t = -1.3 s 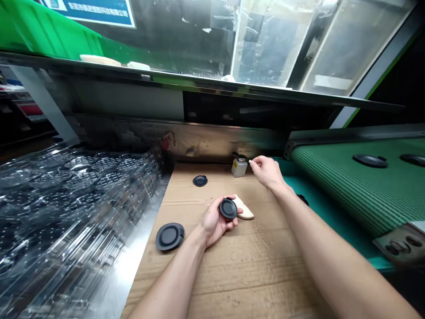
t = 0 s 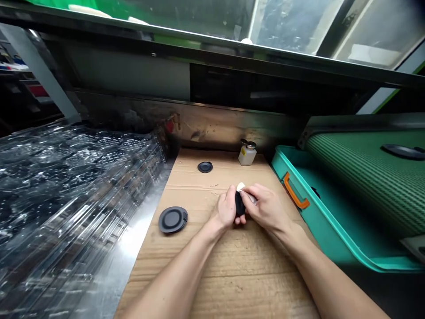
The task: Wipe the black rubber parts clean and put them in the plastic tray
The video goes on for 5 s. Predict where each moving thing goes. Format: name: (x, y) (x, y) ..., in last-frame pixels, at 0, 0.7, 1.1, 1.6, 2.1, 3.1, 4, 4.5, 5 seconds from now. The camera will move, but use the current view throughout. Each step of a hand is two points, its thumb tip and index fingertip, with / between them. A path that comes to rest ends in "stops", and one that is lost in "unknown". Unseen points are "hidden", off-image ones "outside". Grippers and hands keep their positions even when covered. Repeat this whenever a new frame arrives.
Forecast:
black round rubber part: (239, 205) (246, 209) (248, 209) (251, 209) (246, 209) (231, 197) (245, 211) (248, 210) (241, 207)
white wiping cloth: (251, 198) hidden hidden hidden (268, 232) hidden hidden hidden hidden
left hand: (234, 186)/(247, 210) (244, 192)/(250, 219) (247, 193)/(253, 221) (249, 194)/(255, 221) (240, 189)/(250, 208) (224, 183)/(240, 192) (244, 191)/(251, 217) (247, 192)/(253, 217) (236, 188)/(249, 205)
right hand: (244, 193)/(242, 197) (249, 199)/(252, 208) (252, 200)/(254, 208) (254, 202)/(256, 209) (255, 201)/(256, 208) (257, 191)/(254, 198) (249, 197)/(246, 203) stops

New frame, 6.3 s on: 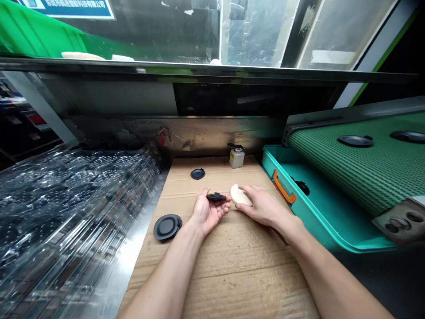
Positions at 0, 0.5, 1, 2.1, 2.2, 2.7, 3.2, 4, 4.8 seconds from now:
black round rubber part: (216, 198) (230, 207) (232, 211) (235, 217) (236, 213) (212, 198) (222, 197) (216, 191) (220, 196)
white half-round sponge pad: (239, 196) (238, 194) (238, 194) (238, 194) (238, 194) (238, 194) (235, 188) (242, 183) (234, 190)
left hand: (207, 188)/(224, 194) (224, 186)/(236, 199) (227, 190)/(238, 214) (234, 194)/(241, 221) (235, 195)/(242, 221) (208, 190)/(222, 193) (216, 189)/(221, 186) (211, 187)/(215, 182) (213, 188)/(220, 184)
right hand: (239, 203)/(240, 190) (252, 205)/(254, 208) (239, 200)/(238, 208) (238, 204)/(242, 212) (238, 203)/(241, 211) (246, 188)/(250, 193) (232, 197)/(229, 188) (239, 188)/(240, 177) (232, 197)/(231, 181)

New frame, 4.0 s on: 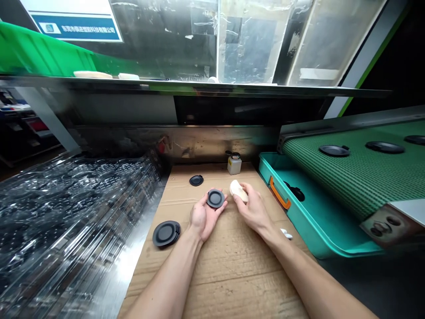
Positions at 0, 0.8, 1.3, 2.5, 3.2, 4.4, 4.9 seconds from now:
black round rubber part: (215, 198) (218, 203) (219, 199) (220, 205) (228, 208) (233, 217) (226, 213)
white half-round sponge pad: (238, 191) (230, 198) (225, 209) (229, 194) (246, 196) stops
left hand: (210, 194)/(214, 189) (212, 195)/(219, 192) (216, 195)/(223, 192) (216, 196)/(225, 194) (237, 211)/(226, 191) (235, 209)/(232, 204) (232, 215)/(225, 197)
right hand: (237, 195)/(238, 185) (230, 204)/(229, 188) (226, 204)/(223, 203) (229, 199)/(227, 191) (246, 194)/(246, 197) stops

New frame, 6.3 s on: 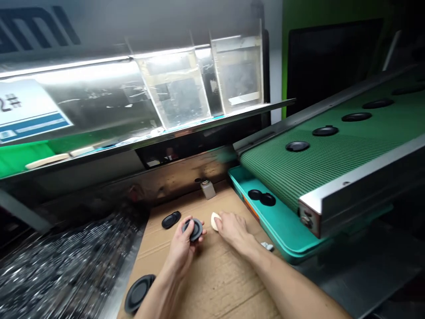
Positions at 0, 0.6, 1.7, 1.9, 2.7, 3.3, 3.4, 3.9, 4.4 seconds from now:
black round rubber part: (193, 229) (188, 243) (193, 242) (194, 240) (193, 239) (193, 243) (193, 239) stops
white half-round sponge pad: (216, 222) (190, 237) (188, 253) (202, 219) (194, 254) (191, 243) (191, 233) (192, 231) (203, 225)
left hand: (196, 218)/(195, 217) (183, 233)/(193, 226) stops
right hand: (218, 217)/(220, 219) (193, 235)/(197, 223) (193, 238)/(195, 226) (203, 220)/(205, 213) (193, 246)/(194, 246) (195, 236)/(193, 227) (194, 235)/(192, 224) (194, 236)/(194, 223) (202, 224)/(203, 216)

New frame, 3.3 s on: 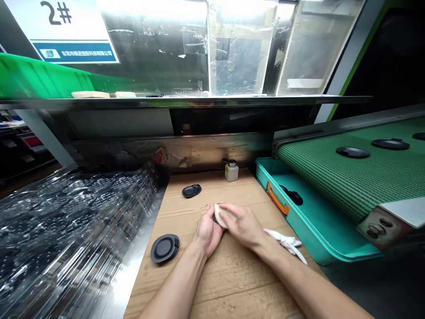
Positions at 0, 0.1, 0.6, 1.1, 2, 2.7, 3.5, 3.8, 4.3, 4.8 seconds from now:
white half-round sponge pad: (220, 215) (220, 206) (220, 205) (234, 202) (234, 223) (226, 214) (228, 200) (237, 202) (235, 208) (234, 209)
right hand: (226, 210)/(222, 201) (225, 208)/(221, 198) (224, 210)/(222, 198) (234, 201)/(233, 194) (231, 217)/(228, 218) (227, 210)/(222, 206) (229, 204)/(229, 195) (239, 201)/(238, 194) (237, 205)/(237, 201) (237, 205)/(238, 201)

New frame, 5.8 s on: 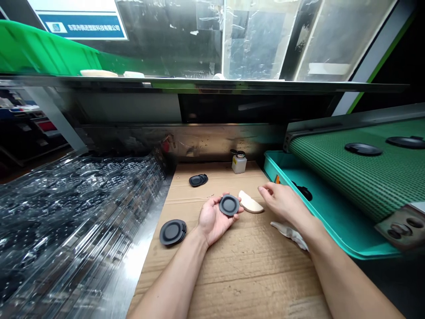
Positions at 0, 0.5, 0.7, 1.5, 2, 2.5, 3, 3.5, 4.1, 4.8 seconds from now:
black round rubber part: (229, 206) (230, 206) (225, 205) (233, 216) (239, 219) (240, 222) (241, 222) (241, 222) (221, 206) (227, 209)
white half-round sponge pad: (250, 203) (250, 203) (250, 203) (250, 203) (250, 203) (250, 203) (250, 203) (250, 203) (246, 200) (233, 205)
white wiping cloth: (290, 234) (268, 239) (260, 244) (234, 204) hidden hidden hidden hidden (269, 247) (269, 247)
left hand: (224, 198)/(230, 195) (225, 193)/(235, 197) (218, 191)/(230, 196) (229, 199)/(242, 213) (236, 203)/(246, 225) (238, 206)/(247, 224) (240, 206)/(247, 226) (238, 204)/(247, 224) (219, 199)/(231, 203) (223, 197)/(236, 204)
right hand: (261, 191)/(264, 195) (253, 218)/(250, 224) (243, 224)/(240, 223) (239, 206)/(238, 214) (241, 209)/(244, 215) (249, 213)/(251, 218) (247, 213)/(249, 217) (247, 212)/(250, 218) (242, 202)/(245, 195) (236, 211)/(227, 206)

